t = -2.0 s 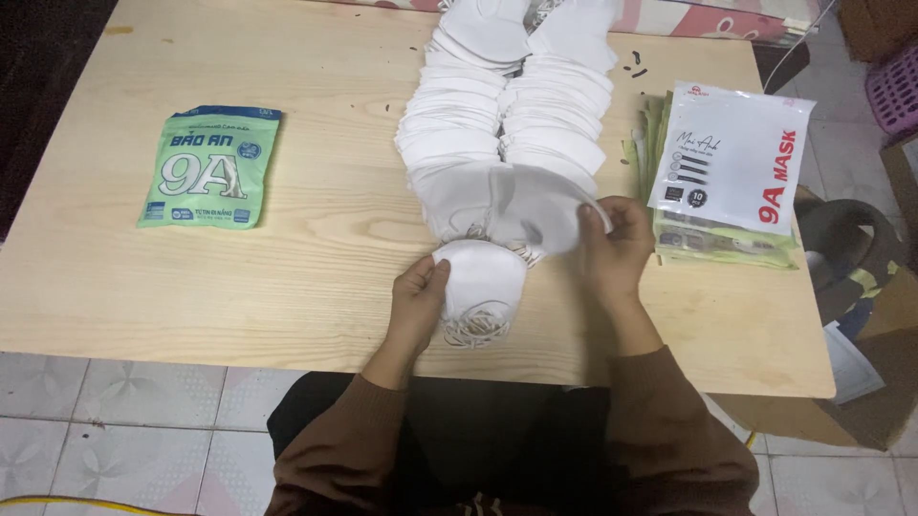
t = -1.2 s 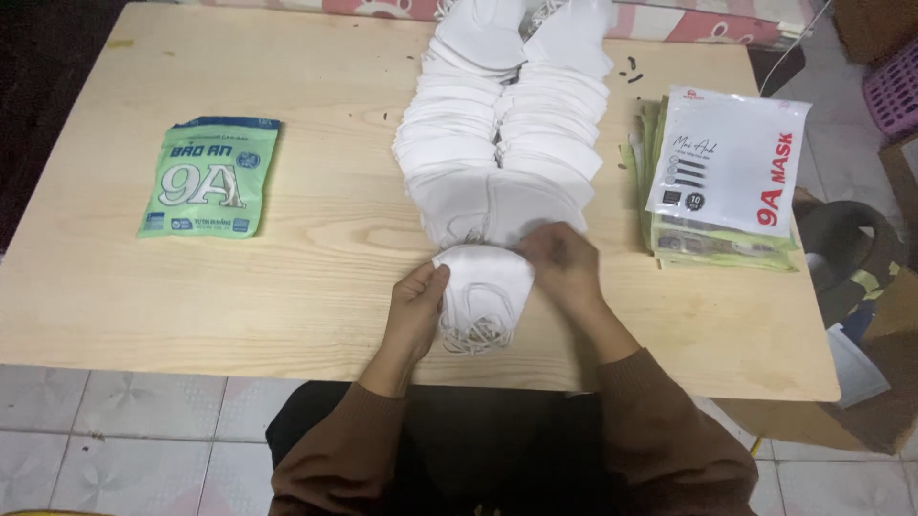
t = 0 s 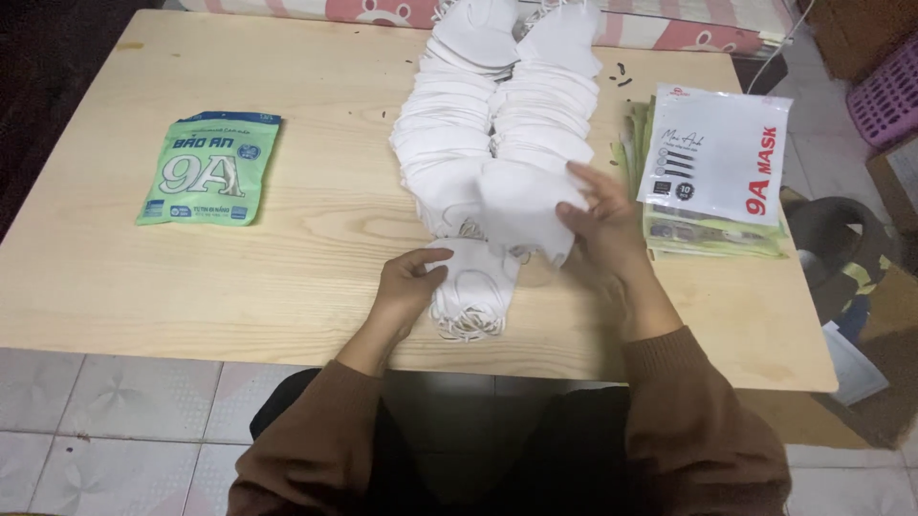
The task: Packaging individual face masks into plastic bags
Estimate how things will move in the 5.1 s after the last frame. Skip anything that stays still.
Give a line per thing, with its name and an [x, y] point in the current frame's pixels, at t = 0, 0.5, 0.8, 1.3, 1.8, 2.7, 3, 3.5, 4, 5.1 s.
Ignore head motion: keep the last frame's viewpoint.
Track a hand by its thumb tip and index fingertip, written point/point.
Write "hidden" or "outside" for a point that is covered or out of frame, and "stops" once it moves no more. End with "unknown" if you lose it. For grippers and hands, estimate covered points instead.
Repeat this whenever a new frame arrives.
white face mask: [528, 209] [483, 268] [479, 269] [480, 271] [480, 279] [472, 274] hidden hidden hidden hidden
white face mask: hidden [526, 195] [526, 195] [526, 195] [526, 195] [522, 219] [484, 264] [478, 271] [478, 273] hidden
white face mask: hidden hidden hidden hidden hidden hidden [523, 193] [523, 193] [520, 196] [476, 266]
left hand: [446, 272]/[449, 255] [440, 250]/[447, 255] [451, 255]/[452, 259] [454, 262]/[440, 261] [446, 265]/[442, 257] [436, 251]/[451, 245] stops
right hand: [558, 208]/[572, 164] [517, 258]/[511, 239] [508, 259]/[504, 244] [507, 256]/[506, 240] [537, 227]/[533, 217] [534, 226]/[551, 214] [498, 255]/[502, 242] [486, 266]/[493, 248] [537, 217]/[553, 186] [477, 257]/[490, 249]

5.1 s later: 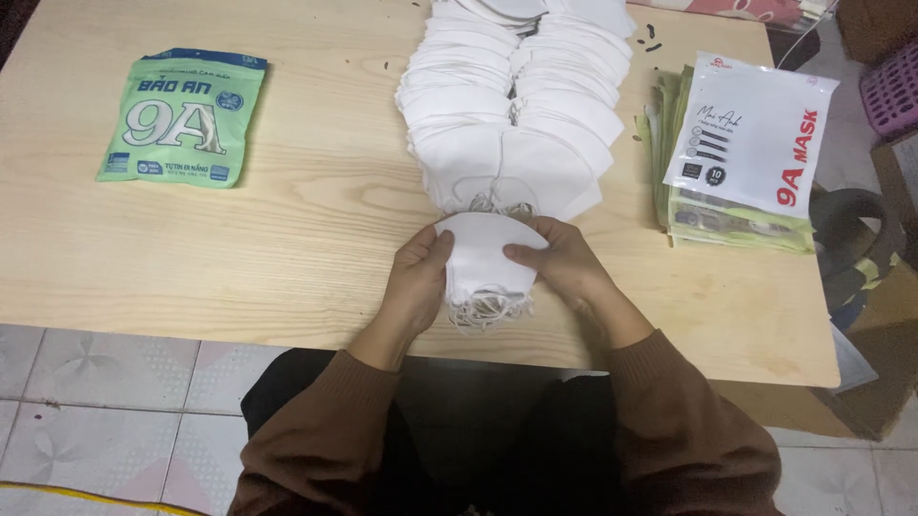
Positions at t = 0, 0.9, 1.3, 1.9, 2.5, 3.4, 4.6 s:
white face mask: [549, 173] [540, 173] [557, 173] [502, 252] [498, 255] [496, 254] hidden
white face mask: hidden hidden hidden [551, 172] [538, 171] [559, 172] [523, 255]
right hand: [494, 243]/[507, 234] [560, 190]/[576, 161] [578, 177]/[595, 171] [512, 238]/[522, 232] [547, 193]/[573, 150] [602, 169]/[616, 161] [528, 232]/[528, 225]

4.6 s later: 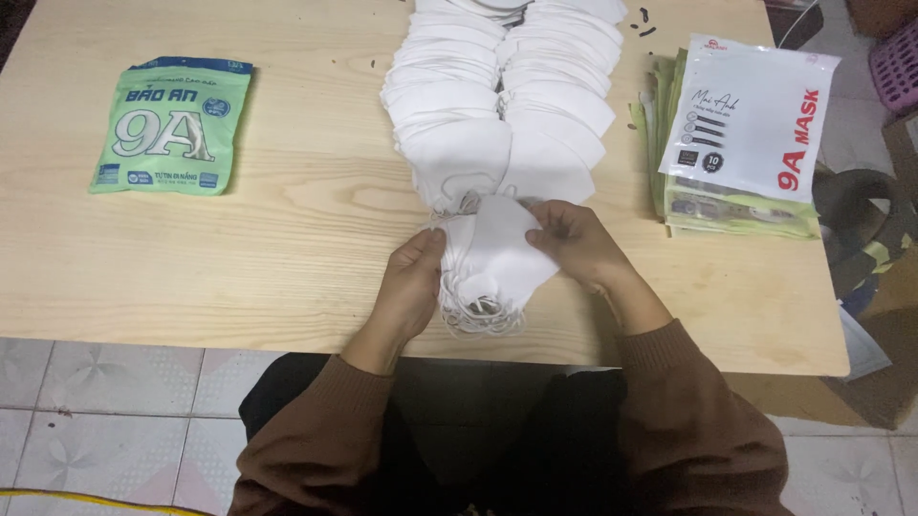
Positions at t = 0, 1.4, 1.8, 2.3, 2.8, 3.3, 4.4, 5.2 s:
white face mask: hidden hidden [548, 175] [535, 187] [514, 247] [493, 256] hidden hidden
left hand: [441, 229]/[459, 230] [453, 246]/[444, 210] [445, 244]/[448, 234] [451, 245]/[455, 238] [444, 233]/[452, 225] [447, 235]/[453, 227] [420, 230]/[434, 224] [424, 234]/[437, 221]
right hand: [517, 230]/[517, 223] [528, 230]/[522, 219] [510, 238]/[508, 232] [568, 189]/[586, 174] [538, 212]/[537, 202] [527, 203]/[519, 207] [535, 191]/[555, 146] [551, 178]/[555, 166]

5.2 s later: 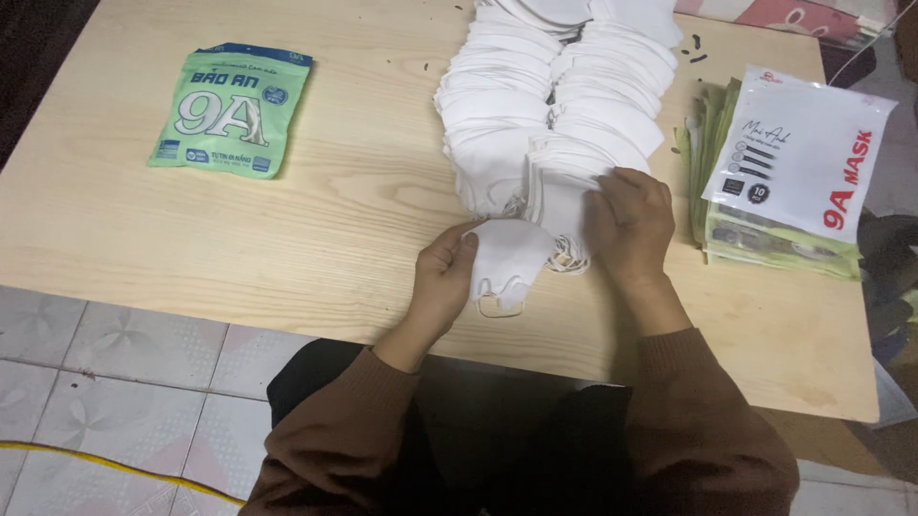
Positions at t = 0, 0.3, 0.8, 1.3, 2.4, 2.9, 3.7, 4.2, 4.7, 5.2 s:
white face mask: [567, 205] [573, 211] [543, 271] [523, 264] hidden hidden hidden hidden hidden hidden
white face mask: hidden hidden [588, 193] [588, 193] [539, 263] [520, 267] [514, 261] hidden hidden hidden
white face mask: hidden hidden hidden hidden hidden [579, 197] [585, 202] [528, 260] [520, 263] [519, 265]
left hand: [468, 233]/[480, 222] [470, 235]/[481, 223] [479, 233]/[488, 222] [486, 235]/[493, 219] [477, 230]/[489, 220] [486, 234]/[492, 217] [479, 232]/[485, 218] [481, 232]/[488, 218] [484, 231]/[490, 217] [492, 237]/[495, 217]
right hand: [597, 192]/[602, 180] [615, 184]/[612, 186] [560, 240]/[558, 229] [544, 224]/[543, 214] [560, 232]/[560, 224] [529, 242]/[533, 235] [614, 203]/[617, 204] [544, 239]/[545, 228] [536, 247]/[539, 239] [522, 255]/[538, 212]

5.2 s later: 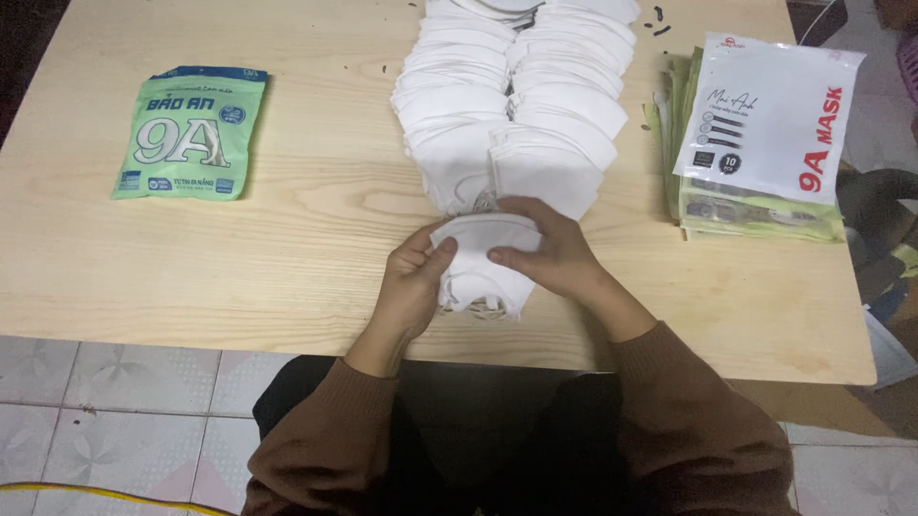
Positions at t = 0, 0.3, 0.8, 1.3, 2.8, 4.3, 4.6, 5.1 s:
white face mask: [546, 182] [546, 182] [534, 191] [565, 175] [491, 256] hidden hidden hidden
white face mask: hidden hidden hidden hidden [544, 182] [529, 225] [492, 253] [492, 255]
left hand: [455, 235]/[458, 214] [463, 250]/[427, 194] [460, 249]/[474, 235] [451, 248]/[461, 231] [451, 232]/[462, 227] [436, 225]/[449, 221] [435, 224]/[455, 225] [450, 230]/[457, 220]
right hand: [486, 250]/[501, 205] [489, 247]/[496, 217] [563, 198]/[580, 173] [594, 179]/[616, 162] [507, 235]/[508, 227] [559, 194]/[563, 185] [511, 228]/[514, 220] [554, 189]/[576, 154]

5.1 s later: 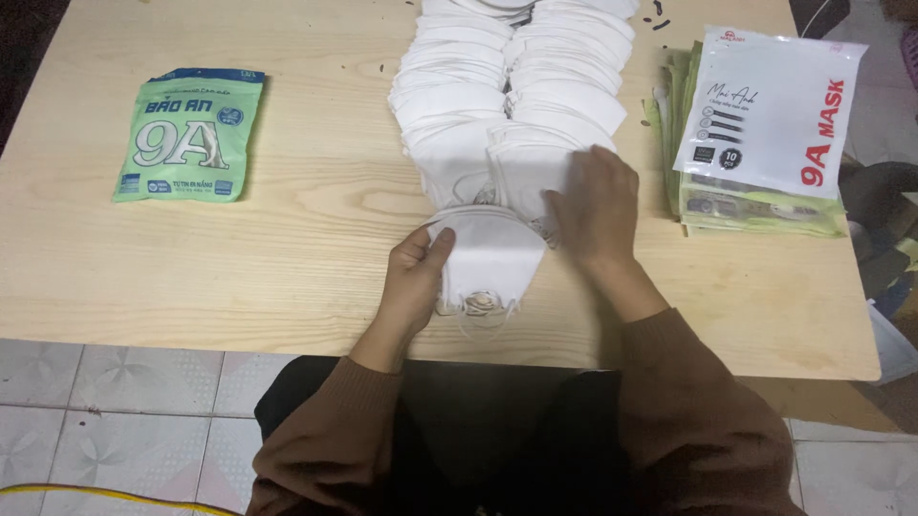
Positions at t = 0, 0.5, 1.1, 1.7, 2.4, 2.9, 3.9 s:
white face mask: [534, 181] [535, 187] [513, 235] [494, 250] [488, 247] hidden hidden
white face mask: hidden hidden hidden [527, 174] [578, 158] [494, 241] [486, 247]
left hand: [448, 229]/[455, 219] [451, 226]/[458, 218] [439, 222]/[451, 217] [448, 225]/[455, 215] [443, 223]/[450, 213] [438, 224]/[449, 217] [464, 249]/[467, 230]
right hand: [552, 187]/[574, 152] [576, 187]/[578, 175] [548, 200]/[546, 193] [546, 192]/[556, 174] [602, 173]/[619, 166] [494, 237]/[502, 223] [571, 185]/[577, 177]

